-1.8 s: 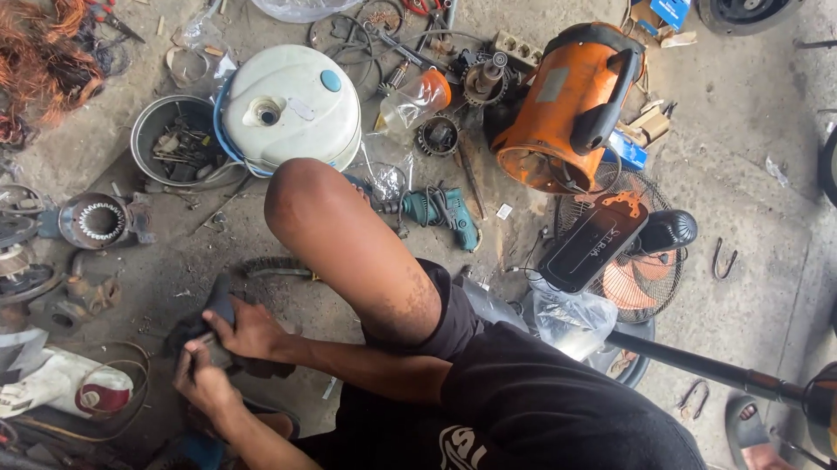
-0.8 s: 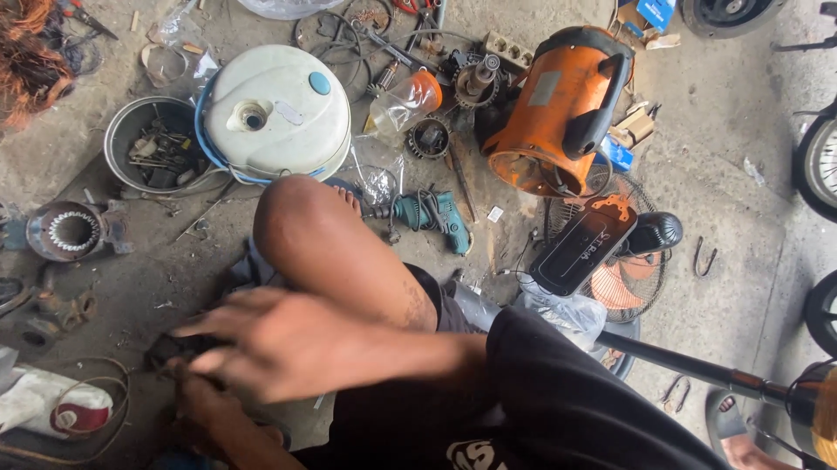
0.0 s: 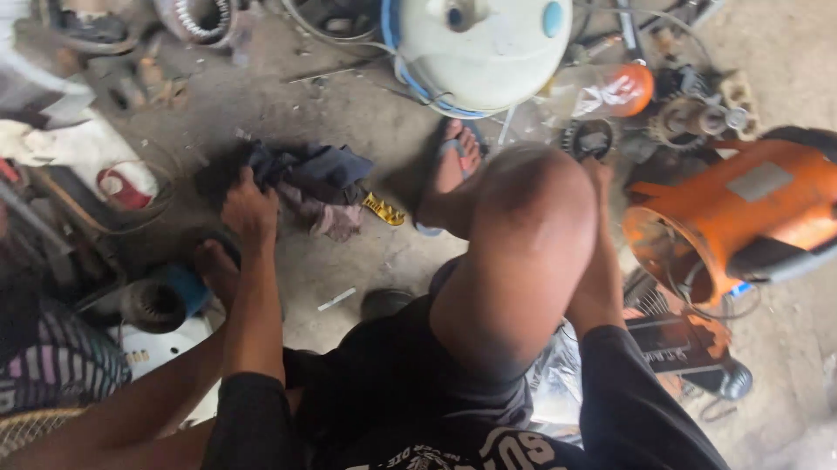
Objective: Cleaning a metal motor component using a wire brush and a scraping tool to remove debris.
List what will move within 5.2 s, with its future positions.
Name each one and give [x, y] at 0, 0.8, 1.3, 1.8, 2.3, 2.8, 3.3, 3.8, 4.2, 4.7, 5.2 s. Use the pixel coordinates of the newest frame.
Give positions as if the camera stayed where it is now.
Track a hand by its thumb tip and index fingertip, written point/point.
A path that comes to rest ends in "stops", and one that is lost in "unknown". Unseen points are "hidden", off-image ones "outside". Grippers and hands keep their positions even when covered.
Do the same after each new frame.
finned round metal motor cover: [590, 140] [629, 112] [394, 131] [342, 215] [314, 235] [314, 235] [319, 236] [321, 227] [318, 228] [325, 226] [286, 240]
blue and mauve cloth: [318, 187] [212, 182] stops
flat metal scraper: hidden [231, 199] [286, 249] [282, 238] [281, 240] [290, 249] [275, 252] [300, 239] [296, 239] [295, 241] [274, 240]
small black capacitor block: hidden hidden hidden [359, 206] [347, 213] [365, 175] [359, 163] stops
left hand: [263, 189]/[249, 178] [239, 202]/[222, 198] [280, 236]/[282, 240] [276, 247]/[283, 243] [270, 249]/[272, 244] [282, 257]/[282, 255] [277, 257]/[271, 250] [327, 245]/[320, 237] [327, 246]/[321, 239] [325, 236]/[315, 232] [294, 241]/[294, 231]
right hand: [534, 155]/[535, 157] [620, 133]/[622, 147] [435, 159]/[441, 120] [360, 203]/[366, 195] [312, 236]/[332, 223] [339, 208]/[341, 192] [326, 229]/[325, 223] [334, 236]/[322, 222] [332, 233]/[327, 225] [336, 228]/[339, 213] [309, 236]/[286, 227]

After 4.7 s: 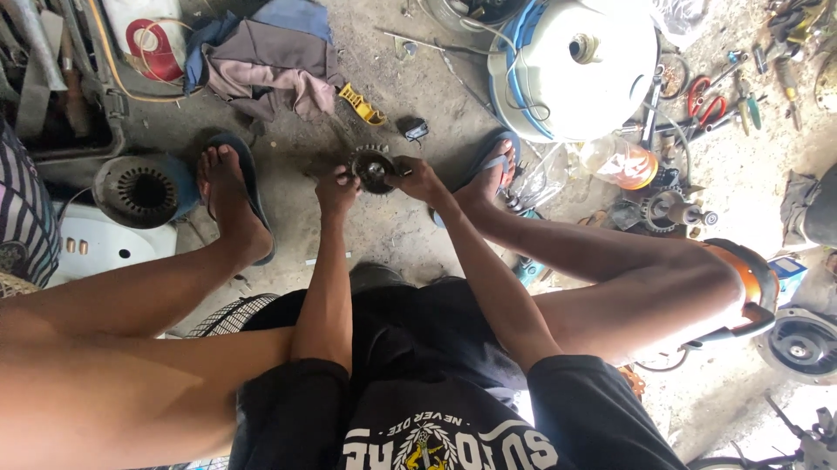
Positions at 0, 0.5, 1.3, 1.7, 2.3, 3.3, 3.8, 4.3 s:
finned round metal motor cover: [375, 170] [356, 163] [360, 156] [387, 162] [392, 190] [379, 158] [222, 182] [195, 163]
left hand: [358, 179]/[345, 171] [334, 169]/[337, 159] [328, 148]/[328, 134] [343, 203]/[329, 203] [341, 192]/[340, 178] [290, 116]/[338, 100] [145, 202]/[173, 161] [147, 196]/[166, 162]
right hand: [387, 177]/[392, 164] [379, 171]/[366, 151] [373, 184]/[368, 135] [387, 191]/[399, 150] [398, 216]/[400, 186] [410, 154]/[396, 152] [338, 120]/[347, 128] [286, 43]/[297, 33]

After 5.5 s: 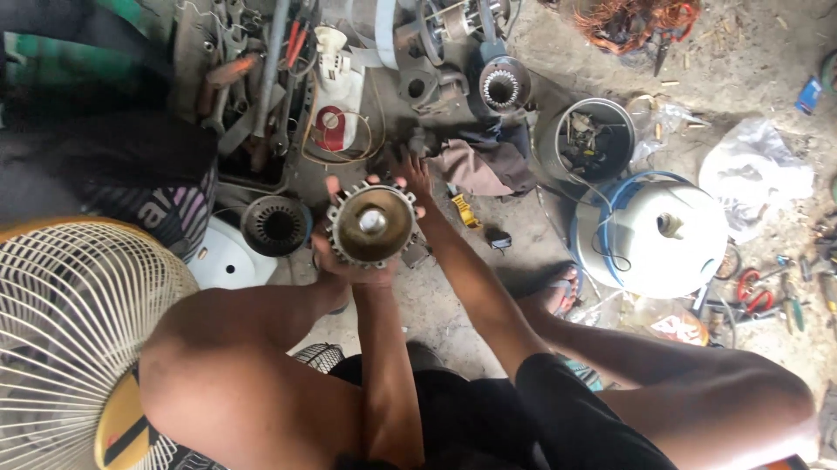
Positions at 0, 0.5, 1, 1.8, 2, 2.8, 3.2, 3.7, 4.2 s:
finned round metal motor cover: [371, 223] [394, 229] [490, 312] [464, 288] [446, 273] [488, 294] [453, 274] [450, 275] [455, 268]
dirty olive-brown rag: [416, 144] [472, 185] [513, 302] [509, 305] [489, 281] [516, 314] [478, 287] [482, 284] [595, 293]
left hand: [328, 245]/[344, 191] [343, 204]/[379, 194] [467, 270]/[493, 267] [441, 258]/[470, 248] [413, 251]/[457, 231] [478, 260]/[492, 262] [449, 240]/[458, 249] [444, 243]/[454, 241] [441, 238]/[451, 237]
right hand: [393, 181]/[389, 155] [486, 167]/[479, 167] [514, 288]/[482, 272] [530, 277]/[500, 258] [521, 292]/[508, 262] [465, 264]/[466, 263] [481, 266]/[487, 273] [492, 265]/[492, 265] [593, 246]/[578, 242]

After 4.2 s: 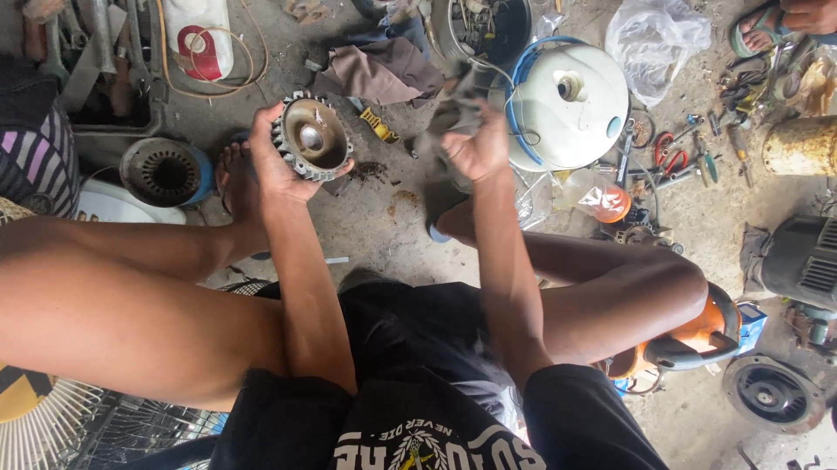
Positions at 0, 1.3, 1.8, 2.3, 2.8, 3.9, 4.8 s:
finned round metal motor cover: [311, 137] [370, 151] [360, 157] [338, 140] [361, 163] [382, 167] [393, 148]
dirty olive-brown rag: [458, 128] [460, 54] [380, 155] [470, 223] [380, 178] [389, 173] [409, 158]
left hand: [277, 99]/[299, 104] [324, 98]/[370, 110] [332, 113]/[363, 120] [322, 123]/[330, 60] [336, 134]/[347, 132] [384, 162]/[379, 110] [363, 162]/[370, 91]
right hand: [471, 97]/[454, 95] [514, 66]/[537, 66] [417, 176]/[377, 140] [472, 207]/[431, 183] [402, 201]/[379, 145] [410, 202]/[392, 161] [437, 190]/[405, 147]

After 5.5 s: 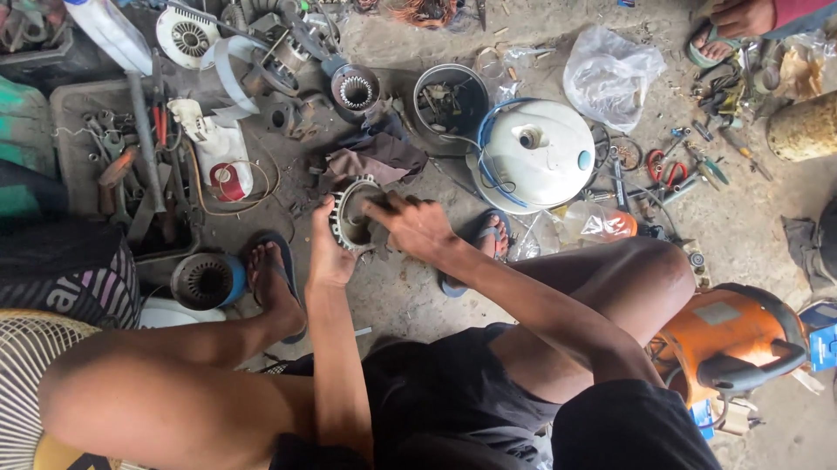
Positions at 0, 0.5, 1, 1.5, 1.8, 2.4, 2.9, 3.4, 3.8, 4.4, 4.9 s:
finned round metal motor cover: [357, 214] [337, 209] [349, 224] [332, 214] [360, 215] [367, 223] [368, 226] [363, 225] [340, 228] [364, 231] [367, 243]
dirty olive-brown rag: [373, 222] [405, 247] [375, 227] [407, 231] [385, 213] [388, 231] [429, 205] [376, 227] [392, 249] [369, 219] [382, 237]
left hand: [329, 198]/[346, 198] [295, 197]/[321, 180] [318, 212]/[336, 201] [297, 218]/[308, 193] [327, 210]/[339, 191] [327, 200]/[357, 203] [338, 207]/[353, 206] [337, 206]/[353, 203] [328, 215]/[325, 190] [331, 196]/[368, 198] [331, 199]/[370, 211]
right hand: [401, 223]/[363, 203] [419, 243]/[397, 224] [393, 244]/[371, 219] [415, 235]/[424, 235] [402, 236]/[399, 216] [392, 260]/[384, 259] [438, 206]/[435, 198] [386, 218]/[377, 214] [395, 244]/[403, 219] [415, 238]/[384, 220] [378, 238]/[365, 226]

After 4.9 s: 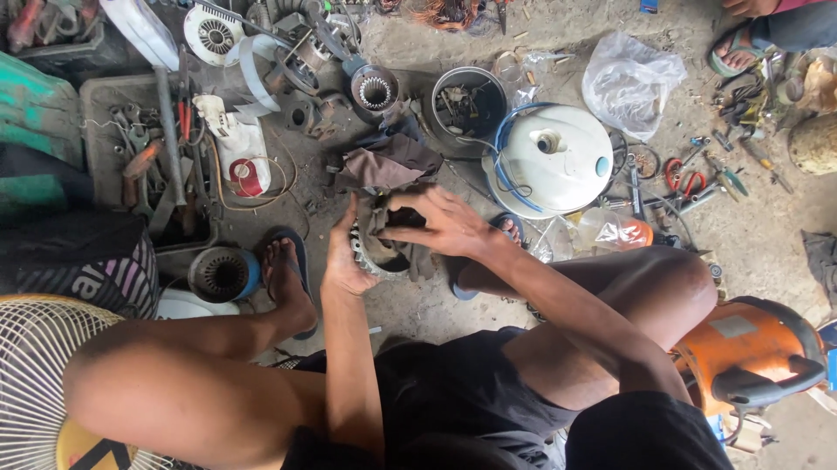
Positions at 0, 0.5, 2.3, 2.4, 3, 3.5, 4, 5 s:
finned round metal motor cover: [379, 240] [377, 235] [378, 236] [375, 231] [367, 218] [368, 226] [321, 216] [366, 220]
dirty olive-brown rag: [396, 235] [387, 238] [406, 261] [401, 257] [395, 220] [401, 266] [467, 220] hidden
left hand: [346, 195]/[383, 209] [354, 200]/[384, 208] [369, 221]/[371, 200] [361, 231]/[368, 195] [339, 230]/[349, 177] [340, 248]/[352, 196] [273, 208]/[305, 184] [341, 201]/[336, 192]
right hand: [392, 236]/[381, 223] [393, 223]/[388, 224] [428, 258]/[414, 258] [411, 262]/[403, 256] [424, 249]/[395, 219] [412, 268]/[396, 265] [475, 243]/[477, 233] [428, 190]/[442, 214]

